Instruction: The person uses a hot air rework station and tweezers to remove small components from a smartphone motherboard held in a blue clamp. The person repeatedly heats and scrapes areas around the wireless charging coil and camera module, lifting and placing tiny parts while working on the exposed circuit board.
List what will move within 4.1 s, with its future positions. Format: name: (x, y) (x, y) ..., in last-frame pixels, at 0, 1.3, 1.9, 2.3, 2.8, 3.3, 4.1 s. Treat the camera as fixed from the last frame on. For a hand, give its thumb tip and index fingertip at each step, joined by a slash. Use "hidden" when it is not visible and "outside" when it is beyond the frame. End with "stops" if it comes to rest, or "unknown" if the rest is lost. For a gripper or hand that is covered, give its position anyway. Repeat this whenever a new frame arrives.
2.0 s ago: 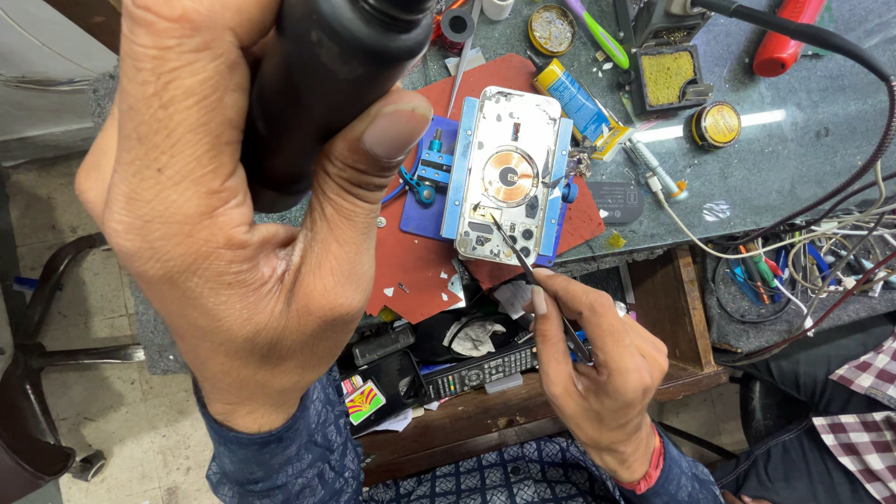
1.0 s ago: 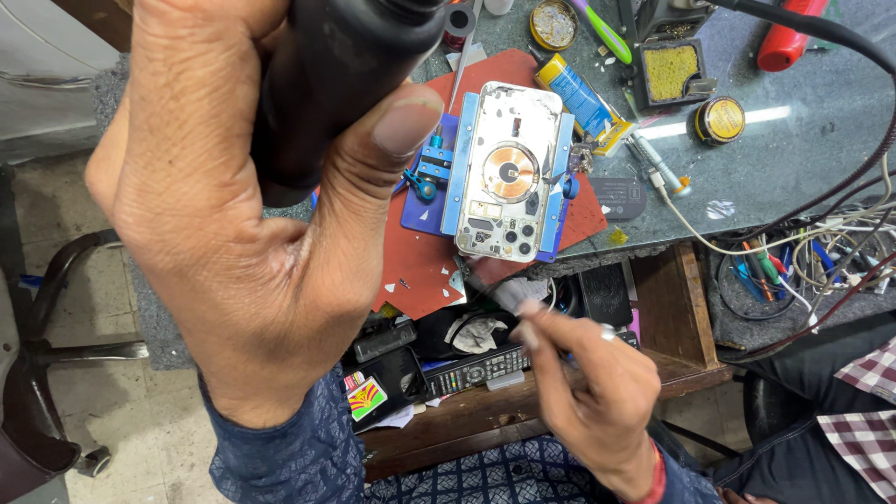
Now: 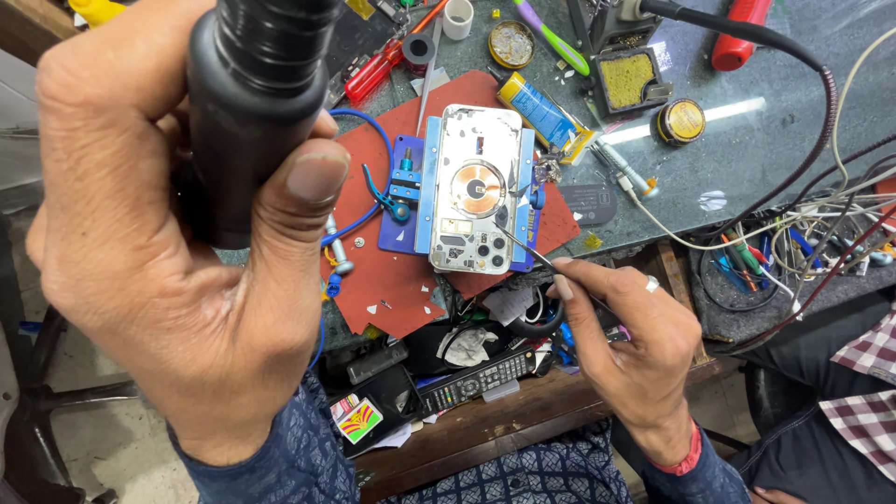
black hot air gun handle: (249, 119) (239, 129) (246, 119) (244, 114) outside (505, 34) (493, 51)
thin metal scraping tool: (560, 272) (605, 177) (602, 224) (598, 219) (564, 193) (539, 205) (541, 183)
left hand: (237, 136)/(248, 152) (224, 131)/(247, 156) (226, 124)/(255, 156) (229, 122)/(266, 156) (330, 6)/(362, 81) outside/(525, 27) outside/(509, 33)
right hand: (567, 280)/(568, 258) (601, 189)/(607, 175) (601, 208)/(607, 195) (601, 216)/(604, 205) (572, 199)/(576, 179) (553, 213)/(543, 193) (553, 185)/(548, 181)

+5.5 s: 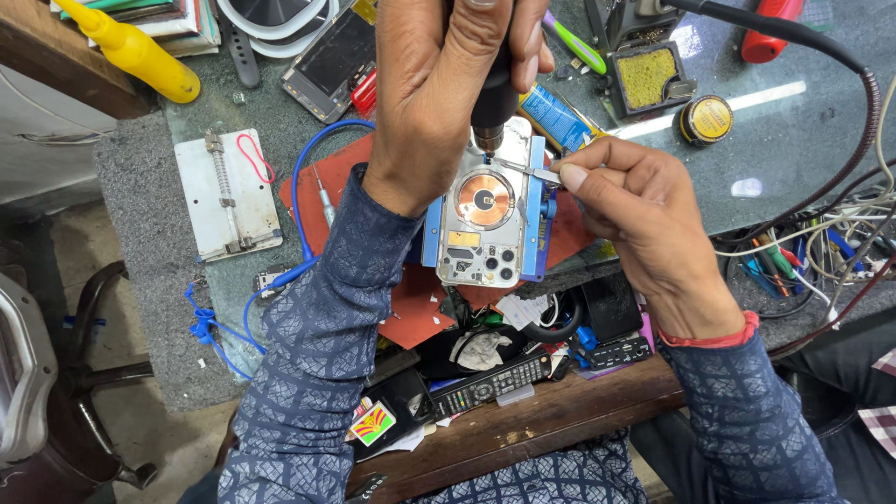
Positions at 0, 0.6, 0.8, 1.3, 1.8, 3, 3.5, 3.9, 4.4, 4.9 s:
black hot air gun handle: (497, 70) (499, 73) (501, 77) (493, 75) (482, 67) (479, 32) stops
thin metal scraping tool: (552, 176) (560, 192) (553, 188) (571, 191) (582, 211) (548, 180) stops
left hand: outside/(518, 46) outside/(519, 49) outside/(523, 51) outside/(514, 65) outside/(498, 59) outside outside outside outside outside
right hand: (572, 173)/(563, 172) (572, 191)/(566, 187) (568, 192)/(560, 190) (581, 199)/(580, 186) (568, 203)/(575, 189) (554, 186)/(557, 173) (552, 182)/(554, 176) (551, 180)/(555, 171) (558, 190)/(562, 181) (554, 184)/(556, 179)

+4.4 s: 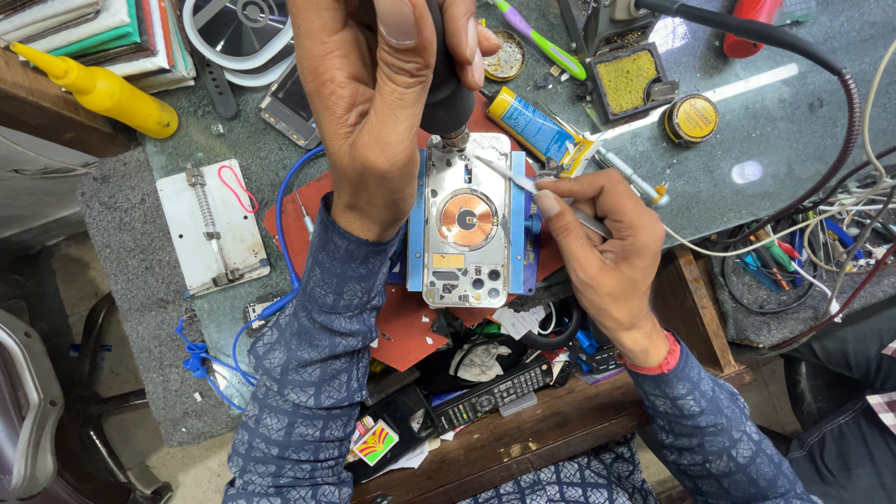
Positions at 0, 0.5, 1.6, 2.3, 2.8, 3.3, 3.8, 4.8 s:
black hot air gun handle: (444, 59) (442, 60) (438, 49) stops
thin metal scraping tool: (536, 190) (532, 185) (523, 187) (527, 188) (551, 191) (530, 192) (555, 178) (544, 188)
left hand: (404, 14)/(422, 15) (401, 21)/(420, 23) (395, 8)/outside (410, 17)/outside (413, 21)/outside (406, 22)/outside stops

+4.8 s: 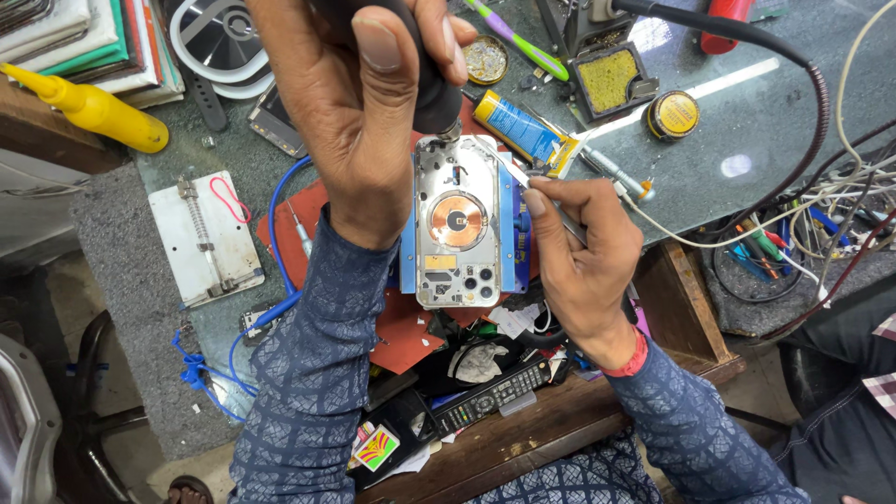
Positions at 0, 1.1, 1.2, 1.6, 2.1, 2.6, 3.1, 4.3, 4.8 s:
black hot air gun handle: (423, 53) (431, 57) (435, 58) (434, 60) (440, 63) (443, 60) (444, 63) stops
thin metal scraping tool: (532, 188) (538, 206) (533, 204) (526, 196) (537, 194) (535, 192) (531, 195) (538, 198) (525, 202)
left hand: (390, 35)/outside (395, 38)/outside (396, 43)/outside (399, 42)/outside (409, 42)/outside (411, 42)/outside (416, 42)/outside (427, 53)/outside (427, 51)/outside
right hand: (531, 193)/(544, 188) (545, 207)/(550, 204) (543, 209)/(548, 205) (533, 202)/(541, 199) (550, 196)/(557, 194) (541, 201)/(548, 194) (536, 202)/(545, 198) (546, 205)/(555, 203) (530, 213)/(542, 208)

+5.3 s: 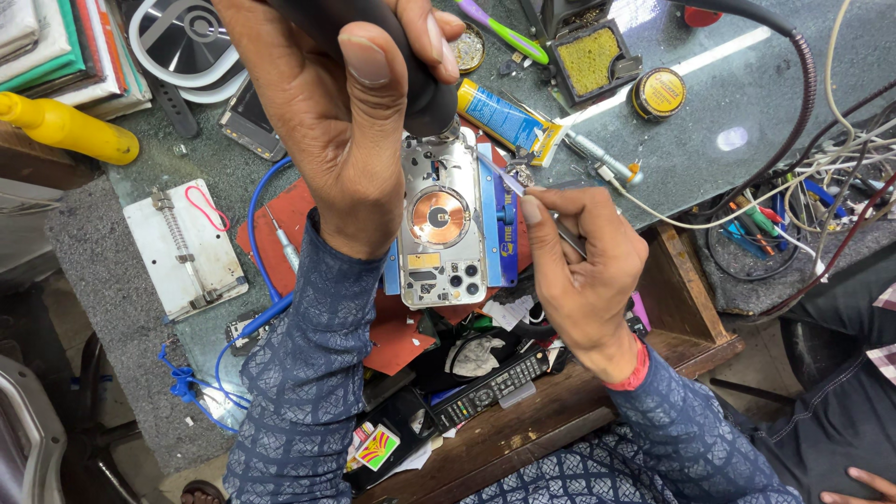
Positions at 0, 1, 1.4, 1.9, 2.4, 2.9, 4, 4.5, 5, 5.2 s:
black hot air gun handle: (405, 50) (402, 43) (401, 42) (398, 41) (386, 32) (370, 30) stops
thin metal scraping tool: (524, 196) (505, 201) (531, 190) (519, 197) (525, 190) (524, 188) (520, 181) (549, 182) (523, 186) (525, 184)
left hand: (379, 50)/outside (388, 64)/outside (387, 68)/outside (390, 68)/outside (390, 77)/outside (385, 68)/outside (383, 72)/outside (382, 76)/outside (389, 72)/outside (391, 76)/outside
right hand: (532, 202)/(541, 200) (505, 208)/(517, 213) (523, 203)/(537, 205) (521, 205)/(532, 204) (521, 198)/(536, 192) (526, 196)/(538, 193) (528, 188)/(535, 186) (546, 190)/(561, 193) (530, 192)/(540, 195) (531, 189)/(540, 193)

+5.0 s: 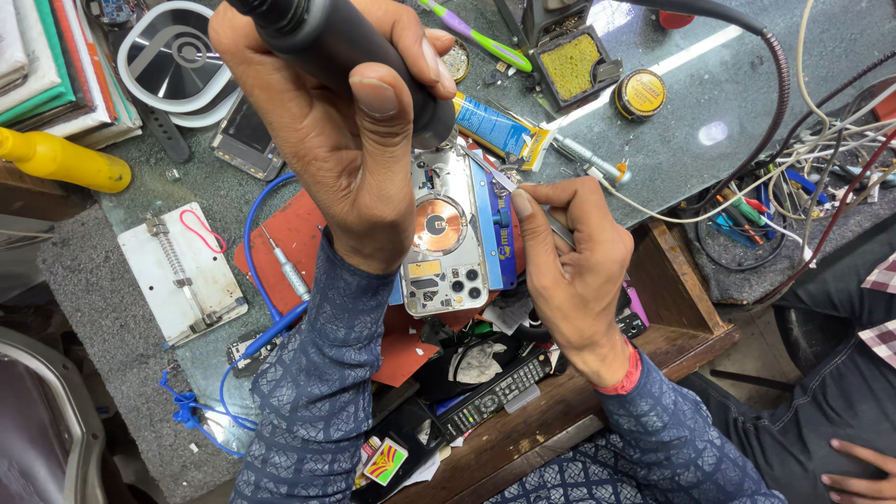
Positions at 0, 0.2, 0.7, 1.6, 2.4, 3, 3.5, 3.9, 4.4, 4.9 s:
thin metal scraping tool: (515, 190) (517, 188) (536, 183) (547, 182) (507, 194) (509, 191) (507, 193) (510, 185) (505, 185) (525, 181)
left hand: (381, 88)/(313, 4) (384, 91)/(315, 7) (379, 89)/(309, 8) (374, 91)/(300, 3) (380, 95)/(305, 11) (375, 88)/(297, 10) (374, 90)/(299, 11) (369, 77)/outside (371, 85)/outside (378, 87)/(314, 13)
right hand: (523, 197)/(533, 199) (524, 193)/(532, 196) (535, 190)/(548, 190) (553, 188)/(564, 191) (512, 203)/(525, 203) (515, 199)/(527, 198) (513, 195)/(527, 200) (513, 194)/(526, 187) (510, 196)/(525, 189) (535, 176)/(528, 169)

